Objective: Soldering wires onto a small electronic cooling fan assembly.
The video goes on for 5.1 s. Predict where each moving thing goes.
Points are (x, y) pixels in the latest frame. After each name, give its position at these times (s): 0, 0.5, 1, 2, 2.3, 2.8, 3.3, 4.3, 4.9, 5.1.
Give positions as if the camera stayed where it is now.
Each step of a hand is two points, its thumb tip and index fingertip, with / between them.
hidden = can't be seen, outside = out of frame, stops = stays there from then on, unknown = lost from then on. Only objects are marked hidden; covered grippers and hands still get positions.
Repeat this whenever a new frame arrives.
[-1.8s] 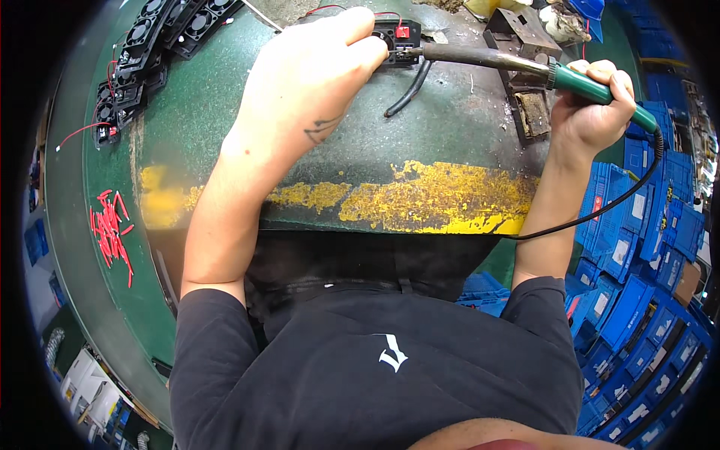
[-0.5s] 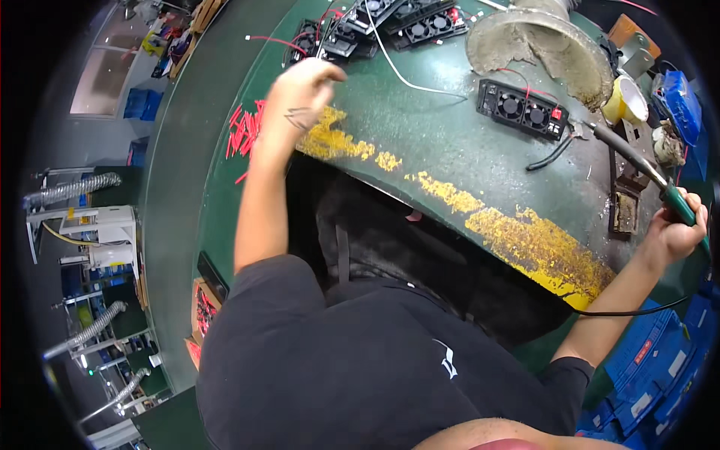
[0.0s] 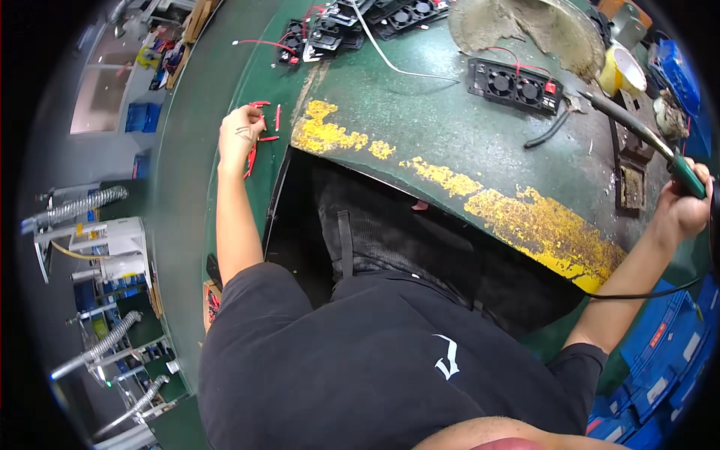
green-handled soldering iron: (667, 153) (648, 144) (630, 138) (629, 140) (627, 139) (626, 138) (627, 140) (628, 139) (630, 138) (630, 133)
short red wire piece: (260, 117) (365, 68) (539, 94) stops
black dual cooling fan assembly: (514, 85) (514, 85) (514, 85) (537, 79) stops
left hand: (260, 120)/(257, 113) (366, 71)/(373, 55) (533, 91)/(536, 80) (532, 99)/(531, 92) (530, 99)/(529, 92) (530, 100)/(529, 94) (532, 100)/(531, 93) (530, 99)/(529, 92) (539, 103)/(535, 95) (536, 102)/(532, 95)
right hand: (705, 179)/(697, 172) (699, 168)/(687, 158) (684, 160)/(673, 154) (685, 159)/(674, 153) (684, 157)/(671, 151) (684, 157)/(671, 153) (685, 159)/(671, 153) (684, 159)/(672, 153) (689, 154)/(677, 153) (688, 151)/(676, 147)

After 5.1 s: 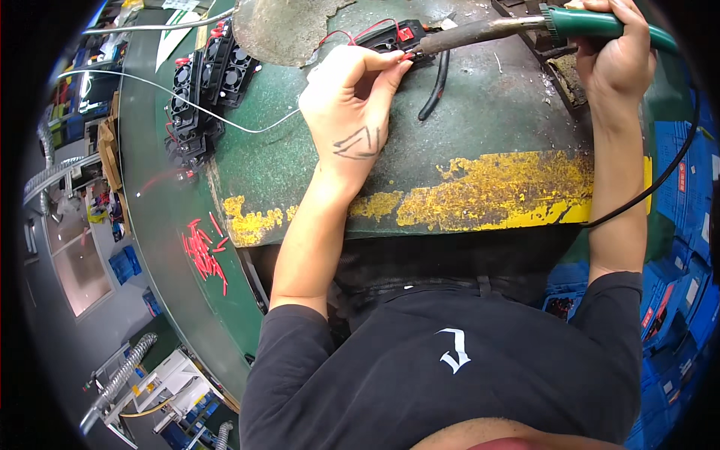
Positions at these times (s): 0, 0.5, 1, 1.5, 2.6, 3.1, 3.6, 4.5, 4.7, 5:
green-handled soldering iron: (536, 21) (550, 15) (559, 14) (555, 20) (535, 28) stops
short red wire piece: (405, 57) (404, 59) (403, 63) (401, 61) (413, 74) (408, 70) (409, 73) (415, 71) stops
left hand: (403, 64)/(392, 61) (402, 67)/(390, 61) (391, 63)/(382, 54) (390, 58)/(380, 49) (415, 105)/(412, 99) (402, 90)/(400, 77) (405, 95)/(403, 83) (408, 86)/(411, 78) (407, 87)/(410, 79) (415, 93)/(411, 83)

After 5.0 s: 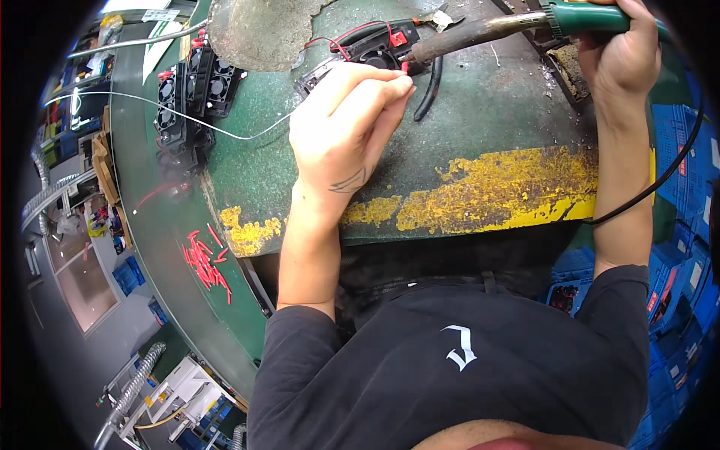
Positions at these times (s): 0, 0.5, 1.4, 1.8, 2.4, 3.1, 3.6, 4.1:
green-handled soldering iron: (538, 19) (535, 18) (525, 16) (523, 18) stops
short red wire piece: (405, 69) (403, 67) (398, 63) (394, 62) (394, 62) (388, 57) (389, 61) hidden
left hand: (406, 92)/(401, 82) (400, 82)/(397, 75) (393, 76)/(387, 71) (387, 69)/(381, 59) (385, 69)/(380, 59) (377, 66)/(372, 57) (377, 71)/(375, 60) unknown

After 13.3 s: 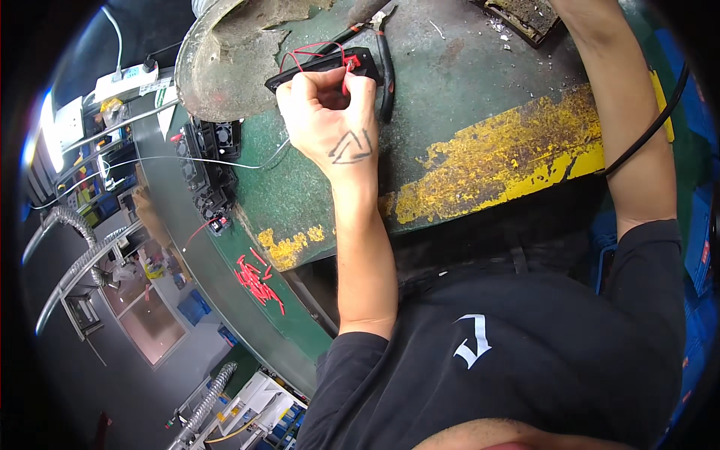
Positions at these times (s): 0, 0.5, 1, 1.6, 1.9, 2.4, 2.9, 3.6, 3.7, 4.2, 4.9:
silver solder wire: (191, 159) (191, 159) (196, 169) (195, 140) (201, 139) (208, 142) stops
left hand: (355, 74)/(340, 78) (330, 90)/(306, 85) (274, 163)/(272, 157) (314, 78)/(311, 62) (321, 81)/(318, 63) (318, 82)/(314, 63) (321, 80)/(315, 63) (322, 79)/(315, 64) stops

